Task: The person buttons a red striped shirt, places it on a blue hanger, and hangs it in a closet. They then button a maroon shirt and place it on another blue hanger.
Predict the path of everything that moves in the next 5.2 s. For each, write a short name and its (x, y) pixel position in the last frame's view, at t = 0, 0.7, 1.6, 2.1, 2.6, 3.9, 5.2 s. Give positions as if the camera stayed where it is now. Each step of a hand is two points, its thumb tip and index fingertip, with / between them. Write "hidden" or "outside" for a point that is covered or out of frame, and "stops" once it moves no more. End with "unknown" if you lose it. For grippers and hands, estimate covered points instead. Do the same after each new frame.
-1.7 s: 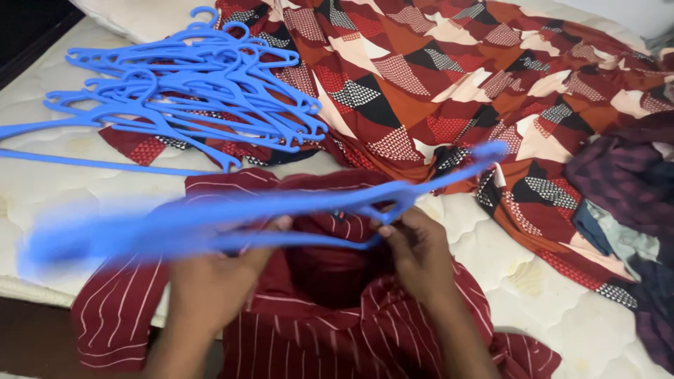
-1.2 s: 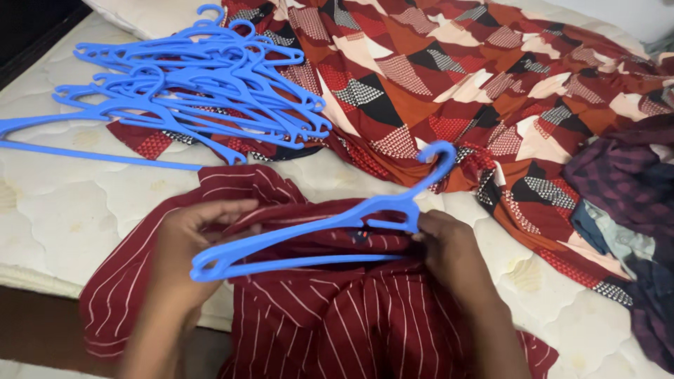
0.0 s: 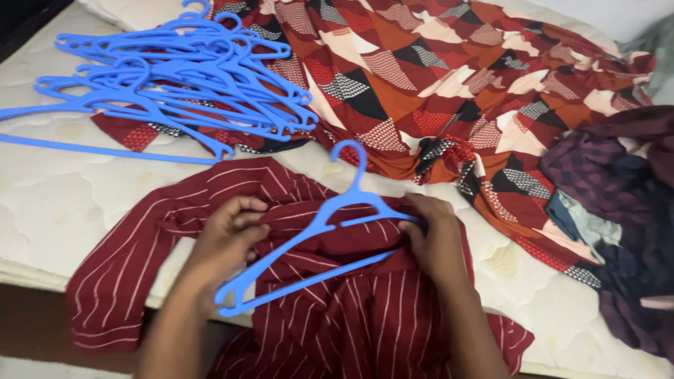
blue plastic hanger: (353, 202) (352, 201) (359, 195) (382, 203) (413, 207) (434, 200) (379, 219)
red striped shirt: (337, 290) (344, 294) (349, 297) (352, 292) (365, 302) (362, 298) (359, 297)
left hand: (265, 229)/(272, 213) (291, 239)/(287, 229) (271, 224)/(288, 212) (283, 225)/(298, 217) (330, 232)/(327, 215) (283, 228)/(286, 211) (324, 243)/(322, 217)
right hand: (409, 221)/(416, 198) (437, 239)/(439, 216) (452, 210)/(454, 203) (450, 199)/(447, 188) (431, 217)/(426, 202) (455, 209)/(457, 200) (390, 229)/(408, 198)

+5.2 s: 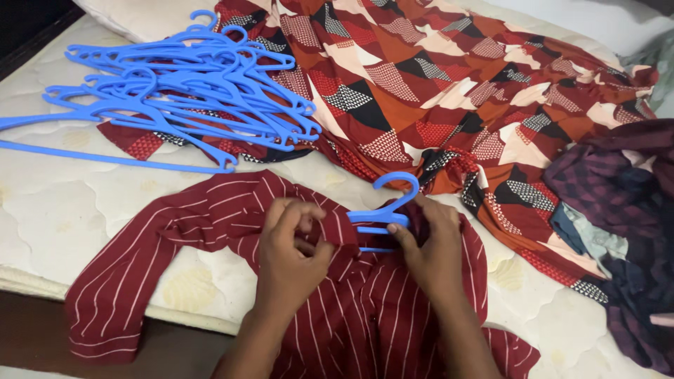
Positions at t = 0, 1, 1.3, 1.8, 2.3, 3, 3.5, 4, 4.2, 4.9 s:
blue plastic hanger: (381, 217) (368, 191) (364, 188) (365, 195) stops
left hand: (325, 240)/(323, 214) (353, 240)/(349, 233) (353, 235)/(349, 227) (351, 249)/(345, 249) (356, 244)/(357, 239) (357, 247)/(358, 241) stops
right hand: (392, 227)/(411, 197) (381, 238)/(383, 234) (380, 239)/(385, 238) (378, 264)/(378, 262) (373, 253)/(374, 250) (369, 258)/(370, 257) (367, 259)/(373, 257) (368, 259)/(372, 256) (373, 259)/(371, 256) (368, 256)/(366, 254)

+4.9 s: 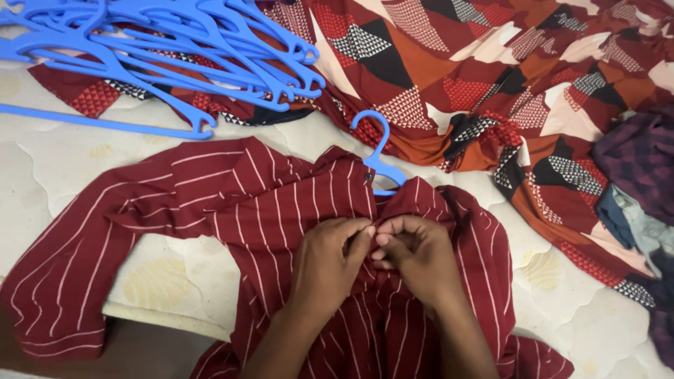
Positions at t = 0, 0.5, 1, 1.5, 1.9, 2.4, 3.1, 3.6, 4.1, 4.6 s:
blue plastic hanger: (381, 168) (381, 168) (381, 168) (381, 168) (381, 168) (370, 171) (364, 183) (368, 167) (369, 164) (369, 171)
red striped shirt: (369, 290) (372, 288) (376, 288) (382, 288) (386, 289) (368, 295) (350, 302) (351, 286) (360, 286) (362, 292)
left hand: (371, 231)/(369, 223) (374, 231)/(370, 222) (371, 228)/(365, 220) (368, 244)/(359, 251) (369, 233)/(361, 195) (360, 213)/(347, 182) (306, 187)/(280, 194) (292, 190)/(306, 186) (339, 215)/(300, 184) (353, 214)/(326, 188)
right hand: (378, 239)/(375, 237) (380, 232)/(381, 236) (381, 230)/(379, 234) (406, 217)/(407, 230) (421, 217)/(431, 211) (386, 242)/(386, 235) (394, 273)/(394, 270) (409, 224)/(411, 222) (388, 224)/(398, 211) (383, 221)/(401, 211)

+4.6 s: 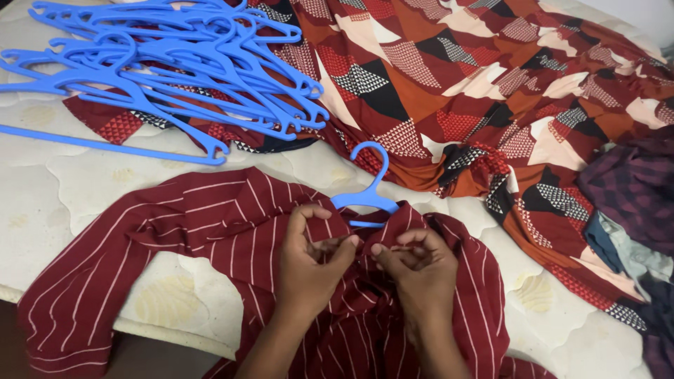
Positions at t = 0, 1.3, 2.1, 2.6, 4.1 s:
left hand: (352, 240)/(328, 216) (356, 244)/(332, 226) (356, 242)/(337, 237) (355, 242)/(347, 228) (356, 245)/(355, 242)
right hand: (380, 247)/(396, 237) (368, 254)/(391, 232) (374, 250)/(387, 235) (372, 252)/(371, 231) (364, 253)/(391, 231)

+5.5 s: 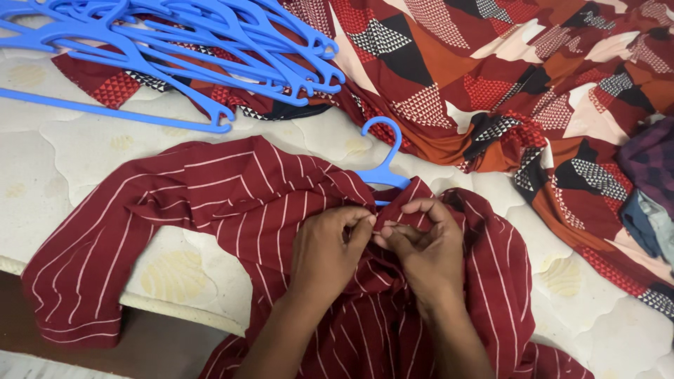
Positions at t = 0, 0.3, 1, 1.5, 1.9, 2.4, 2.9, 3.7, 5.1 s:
blue plastic hanger: (380, 176) (380, 176) (380, 176) (380, 176) (405, 194) (671, 193) hidden hidden hidden
red striped shirt: (371, 295) (372, 297) (369, 293) (370, 268) (363, 281) outside hidden hidden hidden
left hand: (371, 218)/(372, 214) (381, 226)/(370, 219) (366, 211)/(361, 211) (319, 173)/(305, 148) (301, 193)/(283, 164) (149, 201)/(26, 154) unknown
right hand: (386, 230)/(404, 209) (382, 229)/(407, 211) (379, 229)/(406, 205) (432, 211)/(453, 174) (473, 216)/(482, 199) outside unknown

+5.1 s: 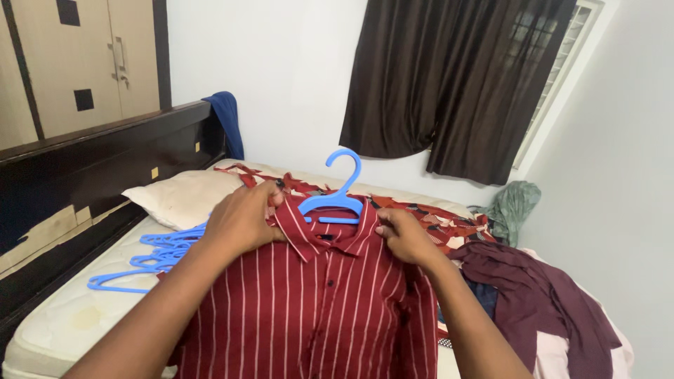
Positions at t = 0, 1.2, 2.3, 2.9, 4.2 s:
blue plastic hanger: (335, 201) (348, 204) (332, 187) (286, 167) outside
red striped shirt: (311, 305) (319, 305) (304, 304) (273, 265) (60, 202)
left hand: (285, 237)/(275, 203) (308, 229)/(308, 201) (287, 209)/(284, 185) (237, 185)/(236, 165) outside
right hand: (379, 230)/(372, 225) (361, 227)/(360, 211) (359, 225)/(358, 217) (334, 212)/(328, 193) (123, 117)/(97, 101)

